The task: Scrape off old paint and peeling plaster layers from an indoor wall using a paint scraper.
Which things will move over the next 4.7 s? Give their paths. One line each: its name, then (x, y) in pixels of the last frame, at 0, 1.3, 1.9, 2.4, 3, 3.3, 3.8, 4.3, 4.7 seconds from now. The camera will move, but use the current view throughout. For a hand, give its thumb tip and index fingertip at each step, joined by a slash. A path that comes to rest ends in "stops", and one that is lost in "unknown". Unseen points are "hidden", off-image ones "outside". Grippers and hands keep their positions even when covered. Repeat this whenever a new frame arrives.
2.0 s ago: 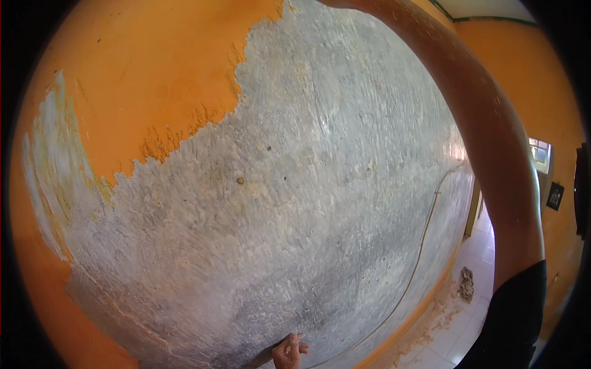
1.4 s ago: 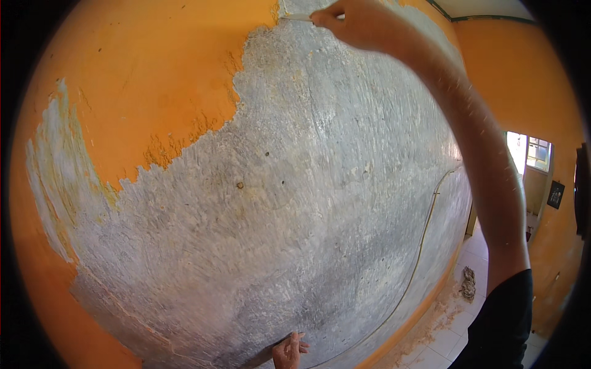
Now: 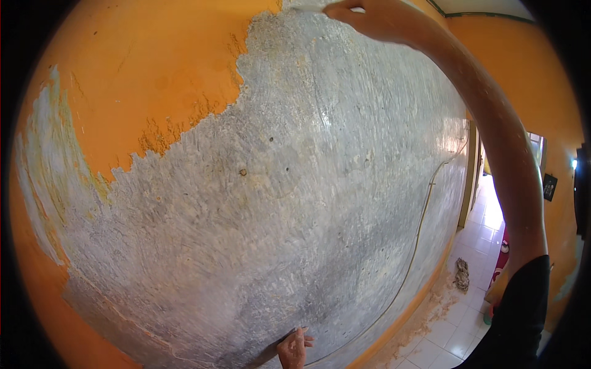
metal paint scraper: (315, 9) (320, 14) (350, 35) (357, 2) outside outside outside (326, 7) (320, 37)
left hand: (302, 332)/(308, 333) (304, 334)/(308, 332) (301, 339)/(305, 334) (303, 337)/(308, 334) (301, 335)/(303, 332) (302, 337)/(303, 332) (302, 334)/(305, 334) (305, 335)/(305, 331) (330, 332)/(328, 325)
right hand: (339, 11)/(338, 9) (334, 15)/(337, 16) (367, 37)/(367, 36) (367, 4)/(366, 4) outside outside outside outside (340, 57)/(329, 48)

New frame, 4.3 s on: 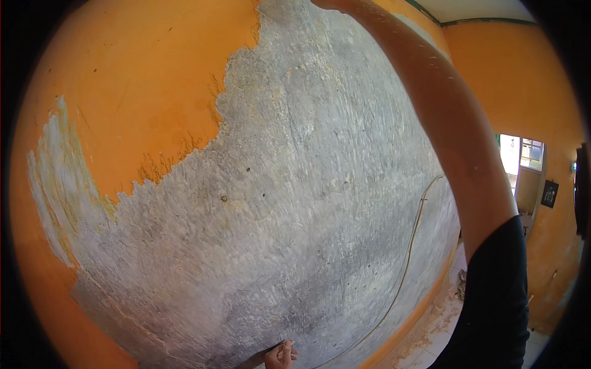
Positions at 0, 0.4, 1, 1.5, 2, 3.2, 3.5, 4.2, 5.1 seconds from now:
metal paint scraper: (289, 37) (280, 71) (252, 147) (237, 82) (234, 52) (241, 32) (234, 37) (237, 35) (245, 9)
left hand: (288, 345)/(289, 342) (308, 342)/(308, 336) (300, 208)/(257, 165) (244, 95)/(229, 88) (238, 62)/(216, 63) (239, 32)/(223, 31) (236, 40)/(219, 36) (235, 40)/(219, 42) (237, 16)/(223, 13)
right hand: outside (298, 89)/(290, 80) (267, 180)/(259, 151) (323, 252)/(331, 229) (324, 277)/(329, 258) (330, 282)/(330, 265) stops

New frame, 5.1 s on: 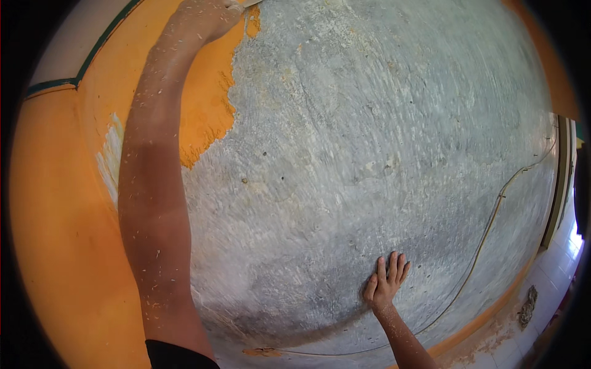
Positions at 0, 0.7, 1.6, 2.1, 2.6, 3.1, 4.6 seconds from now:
metal paint scraper: (245, 4) (249, 52) (250, 38) (245, 44) (233, 38) (240, 34) (245, 24)
left hand: (237, 14)/(229, 14) (239, 53)/(226, 52) (241, 45)/(220, 59) (233, 40)/(223, 42) (227, 48)/(217, 44) (232, 39)/(221, 37) (237, 20)/(226, 18)

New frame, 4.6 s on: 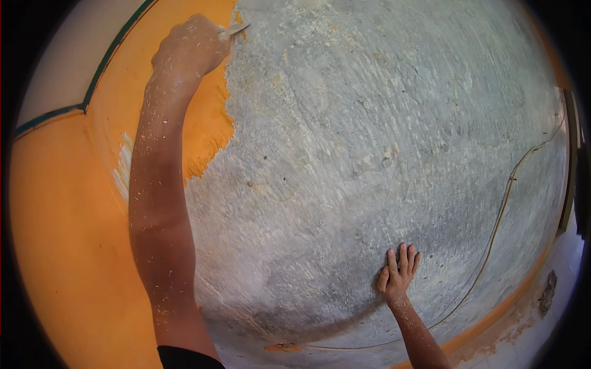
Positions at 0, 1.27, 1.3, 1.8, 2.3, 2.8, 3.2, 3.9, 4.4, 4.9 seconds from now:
metal paint scraper: (231, 31) (233, 23) (228, 22) (228, 25) (234, 22) (223, 28) (231, 39) (232, 32) (225, 41) (239, 48)
left hand: (221, 29)/(212, 28) (220, 18)/(207, 26) (219, 18)/(206, 25) (219, 31)/(209, 35) (226, 30)/(211, 34) (219, 32)/(212, 28) (220, 44)/(212, 41) (227, 35)/(217, 35) (224, 49)/(213, 47) (232, 54)/(222, 49)

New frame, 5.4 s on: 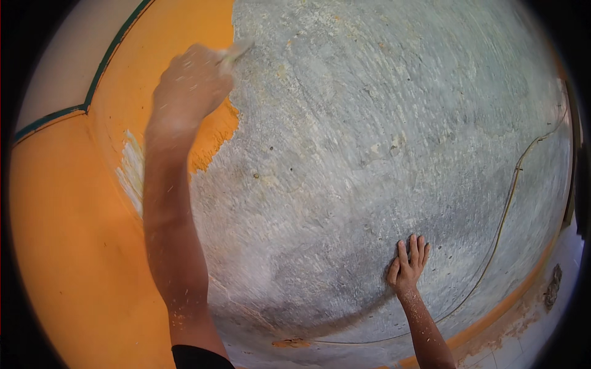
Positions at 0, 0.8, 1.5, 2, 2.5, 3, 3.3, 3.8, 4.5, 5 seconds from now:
metal paint scraper: (232, 54) (216, 63) (210, 51) (218, 50) (216, 51) (210, 49) (213, 59) (213, 45) (213, 47) (215, 37)
left hand: (219, 59)/(205, 61) (213, 72)/(203, 73) (206, 56)/(192, 64) (209, 59)/(196, 60) (206, 58)/(196, 60) (200, 59)/(191, 58) (201, 68)/(194, 66) (208, 52)/(198, 52) (204, 57)/(194, 54) (205, 44)/(196, 48)

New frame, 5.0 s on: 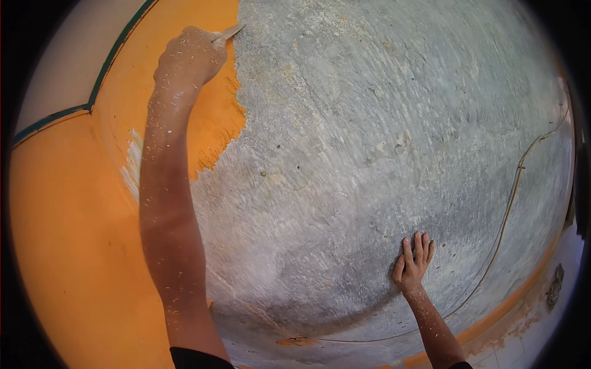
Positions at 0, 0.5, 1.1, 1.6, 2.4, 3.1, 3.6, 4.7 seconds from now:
metal paint scraper: (226, 34) (228, 35) (225, 12) (229, 14) (304, 228) (347, 218) (270, 122) (254, 135)
left hand: (216, 42)/(206, 45) (216, 35)/(206, 36) (219, 14)/(206, 24) (222, 22)/(213, 31) (323, 243)/(299, 223) (302, 293)/(300, 282) (291, 319)/(291, 312) (299, 323)/(300, 319)

